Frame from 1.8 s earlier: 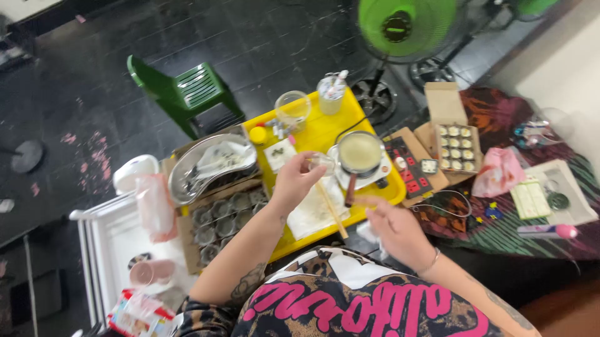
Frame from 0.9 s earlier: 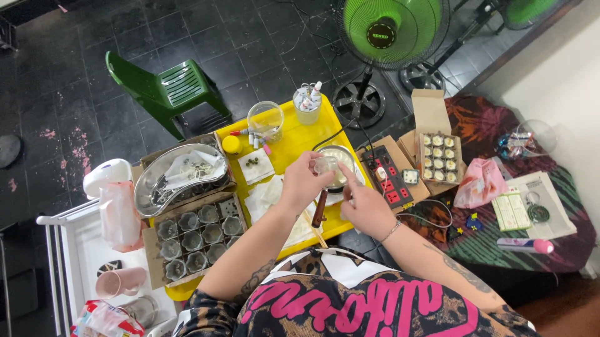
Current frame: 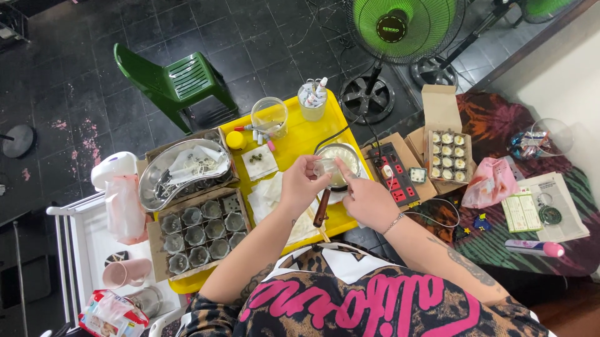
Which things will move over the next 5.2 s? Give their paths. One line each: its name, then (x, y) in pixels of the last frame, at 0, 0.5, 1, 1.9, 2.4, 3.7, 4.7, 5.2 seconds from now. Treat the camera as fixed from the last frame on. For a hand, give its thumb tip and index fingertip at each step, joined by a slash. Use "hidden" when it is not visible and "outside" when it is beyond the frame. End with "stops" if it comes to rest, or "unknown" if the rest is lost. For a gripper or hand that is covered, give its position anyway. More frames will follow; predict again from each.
white paper tissue: hidden hidden hidden (357, 208) hidden hidden (348, 200) (349, 206)
left hand: (330, 175)/(320, 161) (328, 172)/(318, 158) (328, 185)/(320, 161) (325, 181)/(324, 161) (327, 179)/(321, 161) (314, 154)/(317, 148) stops
right hand: (349, 198)/(337, 156) (348, 195)/(341, 155) (350, 196)/(335, 155) (350, 192)/(343, 159) (346, 193)/(337, 156) (345, 190)/(340, 153) (347, 191)/(348, 148) (347, 195)/(348, 151)

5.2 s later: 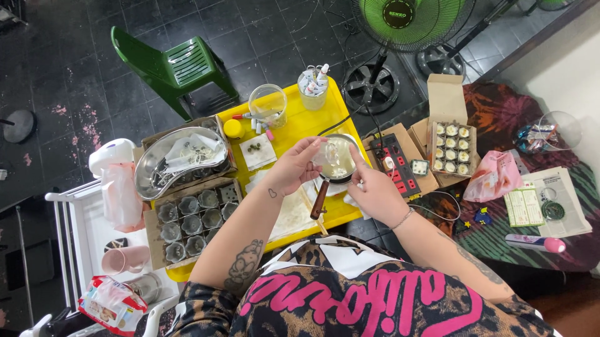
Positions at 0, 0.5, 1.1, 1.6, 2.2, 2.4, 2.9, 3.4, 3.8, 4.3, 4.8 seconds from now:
white paper tissue: (353, 200) (352, 199) (350, 197) (347, 192) (350, 199) (349, 201) (352, 200) (346, 201) (348, 196) (345, 195) (342, 194)
left hand: (317, 143)/(325, 143) (325, 145)/(324, 143) (325, 152)/(328, 143) (324, 165)/(325, 150) (323, 161)/(326, 147) (323, 161)/(326, 148) (327, 160)/(325, 144) (332, 159)/(327, 144) (315, 141)/(321, 141) stops
right hand: (352, 189)/(353, 144) (345, 188)/(339, 146) (347, 184)/(345, 146) (347, 184)/(334, 149) (345, 186)/(337, 154) (343, 187)/(337, 155) (347, 185)/(341, 157) (346, 191)/(340, 152) (348, 186)/(348, 148) (334, 192)/(334, 151) (341, 183)/(343, 150)

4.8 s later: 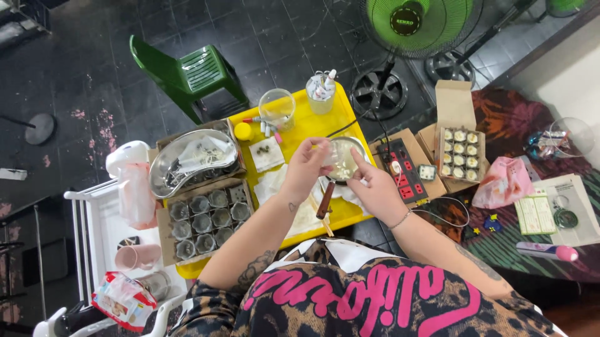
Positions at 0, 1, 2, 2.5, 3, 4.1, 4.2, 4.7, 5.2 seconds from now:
small clear glass candle cup: (330, 153) (335, 154) (326, 157) (327, 158) (319, 156) (313, 160) (313, 160) (316, 163) (314, 165)
white paper tissue: (350, 195) hidden (349, 195) (356, 194) hidden hidden hidden (372, 201) hidden
left hand: (324, 145)/(327, 144) (331, 150)/(334, 143) (314, 148)/(324, 143) (319, 153)/(326, 145) (310, 154)/(316, 146) (303, 154)/(310, 148) (303, 155)/(310, 149) stops
right hand: (349, 184)/(352, 151) (349, 183)/(345, 156) (345, 184)/(341, 150) (355, 180)/(346, 157) (375, 194)/(367, 156) (389, 189)/(373, 157) (390, 190)/(372, 160) (372, 190)/(379, 156) (384, 190)/(382, 155)

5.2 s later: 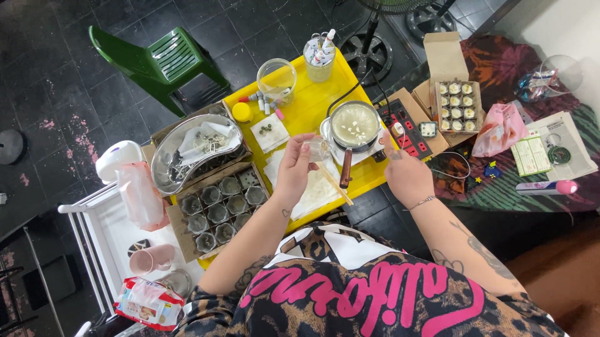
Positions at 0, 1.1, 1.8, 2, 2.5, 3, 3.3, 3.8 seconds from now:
small clear glass candle cup: (318, 151) (324, 152) (315, 157) (316, 156) (322, 160) (299, 188) (287, 178) (283, 183)
white paper tissue: hidden (406, 195) (391, 181) (391, 183) (411, 186) (328, 164) (309, 173) (315, 182)
left hand: (306, 146)/(313, 138) (311, 149)/(318, 141) (300, 153)/(307, 146) (302, 153)/(309, 145) (321, 166)/(318, 142) (305, 207)/(298, 171) (298, 194)/(281, 166) (282, 196)/(279, 167)
right hand: (392, 166)/(385, 130) (395, 173)/(378, 151) (383, 164)/(380, 134) (385, 167)/(383, 138) (413, 161)/(385, 138) (327, 166)/(324, 135) (317, 159)/(304, 150) (326, 163)/(307, 156)

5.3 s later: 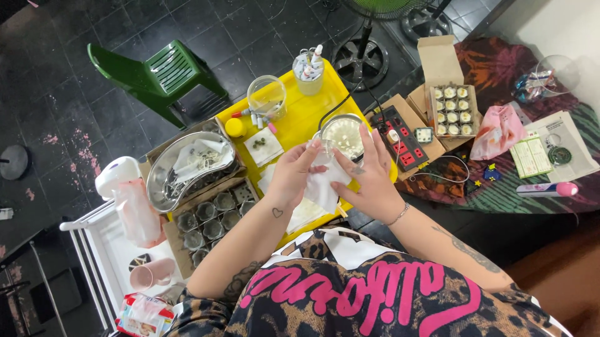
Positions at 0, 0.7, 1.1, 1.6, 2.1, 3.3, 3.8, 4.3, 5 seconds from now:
small clear glass candle cup: (322, 150) (325, 152) (325, 150) (323, 152) (324, 158) (330, 147) (317, 149) (317, 159) (314, 169)
white paper tissue: (324, 182) (329, 182) (331, 183) (332, 184) (327, 187) (334, 175) (326, 184) (323, 196) (324, 203)
left hand: (313, 142)/(323, 146) (322, 142)/(329, 147) (316, 141)/(328, 147) (310, 145)/(323, 151) (319, 158)/(324, 144) (330, 148)/(330, 134) (305, 146)/(318, 141) (302, 158)/(316, 150) (300, 167)/(314, 161)
right hand: (334, 186)/(330, 154) (345, 168)/(341, 149) (349, 163)/(345, 146) (378, 147)/(356, 135) (352, 182)/(348, 153) (364, 163)/(348, 141) (374, 166)/(355, 144) (390, 163)/(368, 143) (375, 171)/(370, 138)

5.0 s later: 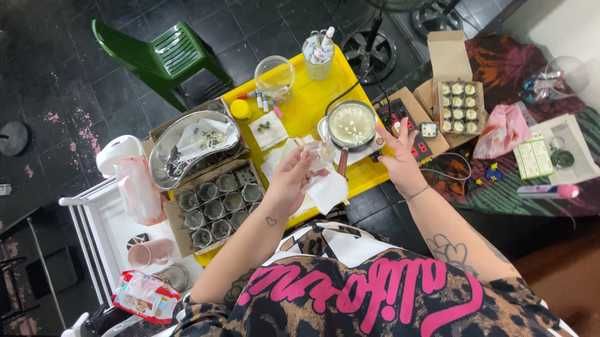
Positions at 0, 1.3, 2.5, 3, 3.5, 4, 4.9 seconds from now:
small clear glass candle cup: (319, 154) (294, 186) (305, 174) (294, 171) (288, 177) (297, 178) (298, 196)
white paper tissue: (327, 189) (305, 213) (299, 208) (297, 205) (290, 210) (296, 210) (308, 218)
left hand: (305, 152)/(319, 146) (273, 188)/(298, 165) (306, 175)/(302, 162) (291, 165)/(294, 161) (278, 170)/(286, 167) (285, 170)/(294, 167) (292, 207)/(294, 178)
right hand: (379, 161)/(377, 126) (329, 186)/(320, 172) (347, 171)/(322, 169) (379, 154)/(350, 168) (374, 158)/(370, 127) (387, 165)/(382, 137) (358, 190)/(301, 195)

